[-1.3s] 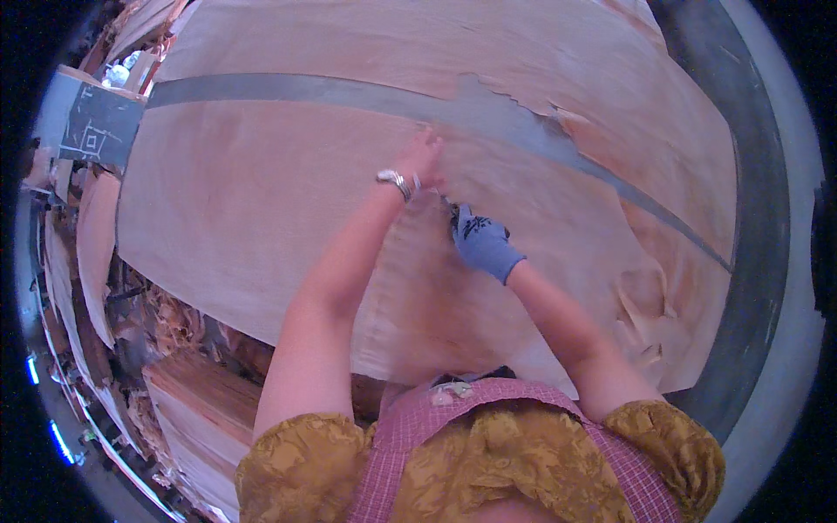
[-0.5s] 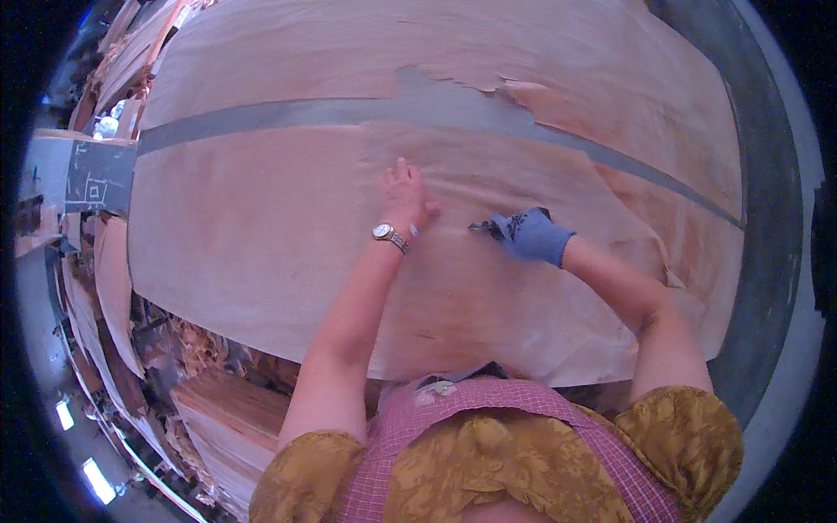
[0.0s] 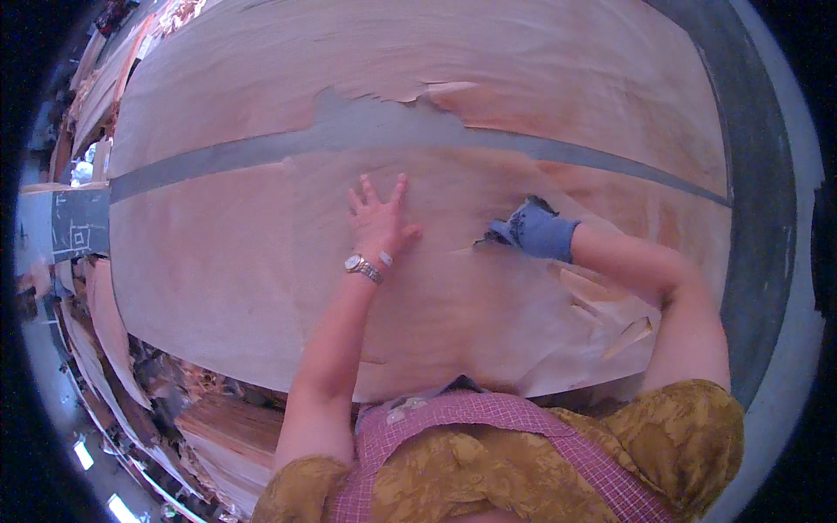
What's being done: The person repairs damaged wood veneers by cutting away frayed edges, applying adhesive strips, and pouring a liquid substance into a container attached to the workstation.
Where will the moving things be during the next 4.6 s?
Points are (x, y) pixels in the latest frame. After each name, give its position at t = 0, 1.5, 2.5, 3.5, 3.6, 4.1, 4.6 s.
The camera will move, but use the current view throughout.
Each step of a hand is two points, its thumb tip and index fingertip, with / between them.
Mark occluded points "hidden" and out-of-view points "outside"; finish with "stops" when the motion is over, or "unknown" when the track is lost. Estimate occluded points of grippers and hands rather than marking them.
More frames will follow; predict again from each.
small utility knife: (489, 237) (532, 244) (506, 175) (447, 204) (404, 254) (551, 261) (574, 207)
short white tape strip: (385, 258) (379, 240) (376, 251) (361, 291) (366, 311) (510, 278) (547, 195)
left hand: (414, 230)/(403, 177) (409, 226)/(401, 173) (416, 230)/(400, 183) (350, 203)/(372, 185) (381, 192)/(395, 177) (464, 219)/(471, 186) (506, 202)/(524, 182)
right hand: (508, 238)/(503, 234) (537, 260)/(542, 238) (509, 190)/(507, 189) (436, 243)/(428, 212) (404, 298)/(390, 259) (535, 282)/(527, 280) (554, 214)/(547, 216)

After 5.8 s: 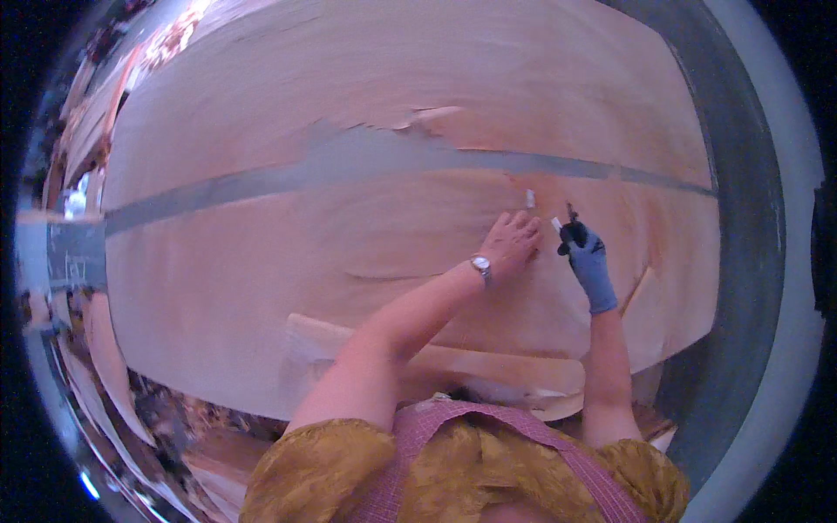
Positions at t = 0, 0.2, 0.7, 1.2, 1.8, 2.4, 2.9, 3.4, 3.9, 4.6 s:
small utility knife: (573, 216) (503, 184) (320, 181) (373, 184) (416, 249) (503, 337) (540, 208) (471, 33) (479, 121) (489, 94)
loose wood veneer sheet: (438, 369) (438, 369) (438, 369) (438, 369) (438, 369) (409, 356) (414, 275) (387, 105) (427, 80) (412, 77)
short white tape strip: (557, 225) (473, 207) hidden hidden (389, 274) stops
left hand: (531, 250)/(540, 235) (455, 229)/(454, 212) (319, 222)/(307, 202) (318, 225)/(313, 207) (369, 278)/(374, 257) (315, 352)/(276, 314) (277, 271)/(284, 264) (253, 60)/(262, 66) (346, 145)/(326, 102) (325, 132)/(327, 120)
right hand: (565, 233)/(561, 231) (495, 211)/(486, 202) (326, 195)/(331, 189) (368, 214)/(374, 217) (407, 268)/(432, 253) (503, 356)/(509, 346) (552, 236)/(555, 228) (487, 44)/(489, 39) (494, 130)/(493, 115) (488, 112)/(489, 98)

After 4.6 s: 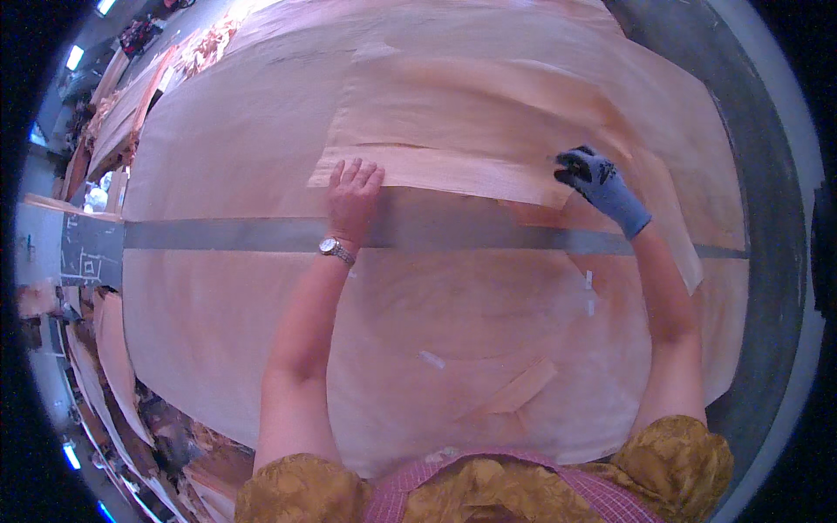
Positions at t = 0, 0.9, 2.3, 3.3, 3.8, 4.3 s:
small utility knife: (560, 160) (530, 158) (357, 158) (343, 166) (360, 124) (355, 138)
loose wood veneer sheet: (477, 131) (466, 131) (428, 116) stops
left hand: (377, 184)/(379, 170) (378, 210)/(379, 188) (381, 195)/(362, 177) (387, 194)/(369, 169) (391, 193)/(374, 170) (373, 170)/(344, 141)
right hand: (557, 181)/(558, 164) (531, 181)/(534, 149) (377, 157)/(372, 152) (345, 154)/(340, 159) (364, 113)/(359, 113) (370, 148)/(364, 143)

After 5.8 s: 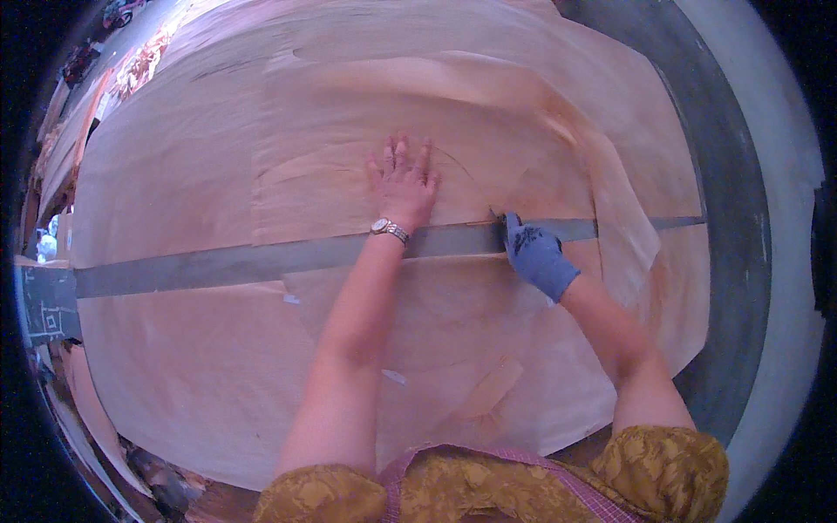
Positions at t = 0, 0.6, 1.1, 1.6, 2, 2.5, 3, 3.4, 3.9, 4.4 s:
small utility knife: (501, 218) (485, 49) (574, 171) (627, 293) (644, 360) (391, 452) (120, 404) hidden hidden hidden
loose wood veneer sheet: (477, 118) (459, 82) (697, 164) (685, 315) (686, 361) (634, 344) stops
left hand: (434, 172)/(426, 139) (441, 172)/(426, 135) (438, 172)/(420, 135) (379, 347)/(348, 316) (283, 446)/(251, 434) (166, 474)/(167, 473) unknown
right hand: (517, 240)/(515, 224) (491, 72)/(498, 56) (718, 189)/(722, 185) (720, 390)/(723, 387) (646, 368)/(654, 363) (392, 459)/(399, 451) (120, 406)/(118, 401) unknown

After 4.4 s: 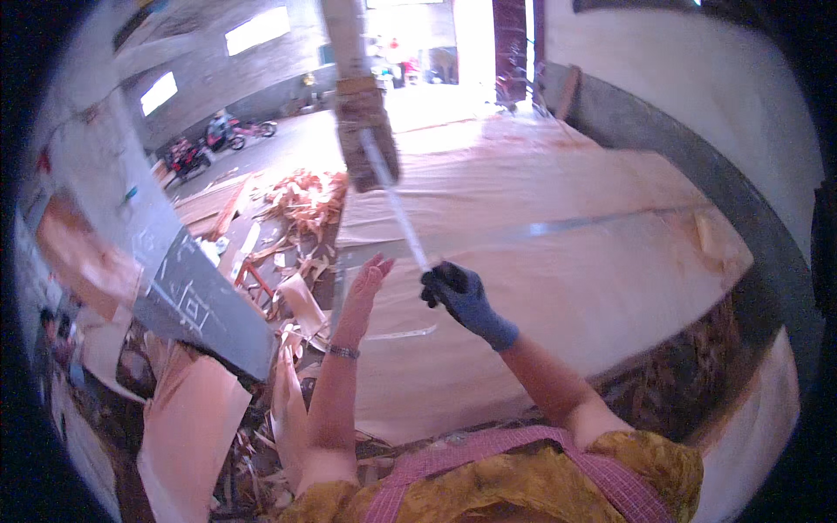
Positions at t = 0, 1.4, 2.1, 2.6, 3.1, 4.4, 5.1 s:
small utility knife: (442, 275) (635, 234) (586, 211) (585, 200) (586, 200) (630, 204) (652, 213)
long white tape strip: (405, 332) (619, 233) (586, 227) (604, 229) (598, 231) (643, 224) (635, 228)
left hand: (372, 267)/(381, 261) (609, 223)/(604, 229) (555, 212)/(549, 214) (577, 217)/(570, 210) (587, 204)/(583, 199) (634, 212)/(630, 199) (636, 215)/(627, 208)
right hand: (429, 279)/(424, 281) (634, 238)/(631, 243) (586, 217)/(587, 221) (588, 203)/(587, 205) (585, 205)/(585, 209) (629, 209)/(633, 208) (651, 216)/(652, 216)

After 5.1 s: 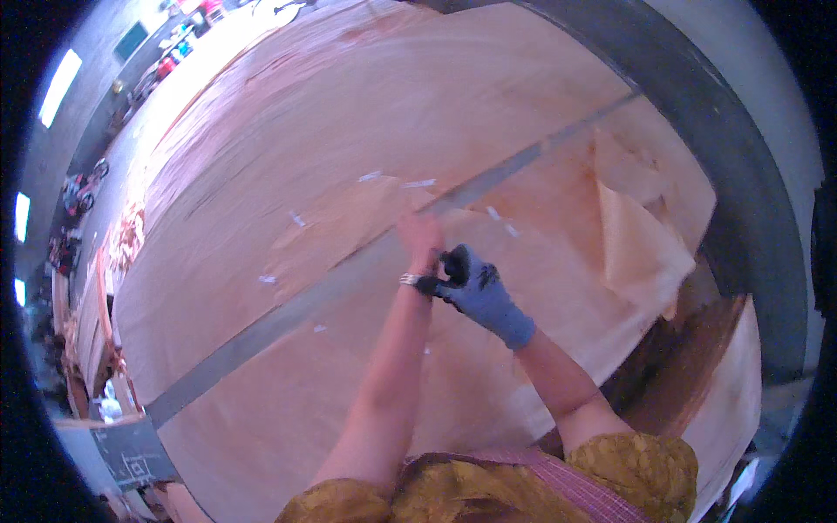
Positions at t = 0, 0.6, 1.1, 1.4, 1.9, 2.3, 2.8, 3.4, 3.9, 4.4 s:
small utility knife: (447, 258) (654, 270) (617, 454) (551, 488) outside outside outside outside outside (201, 494)
loose wood veneer sheet: (638, 229) (649, 221) (635, 385) (569, 437) (458, 450) (458, 450) (458, 450) (458, 450) hidden hidden
long white tape strip: (445, 233) (421, 258) (354, 427) (321, 477) (300, 489) (285, 496) (270, 503) outside outside (172, 469)
long bamboo stick: hidden hidden hidden outside outside outside outside outside outside (186, 487)
left hand: (436, 215)/(414, 196) (454, 205)/(435, 175) (385, 371)/(374, 343) (349, 437)/(333, 415) (283, 480)/(269, 466) (274, 456)/(276, 441) (291, 499)/(276, 487) outside outside (180, 465)/(165, 449)
right hand: (435, 282)/(450, 263) (652, 283)/(663, 271) (615, 452)/(621, 452) (543, 492)/(554, 489) outside outside outside outside outside (198, 494)/(204, 492)

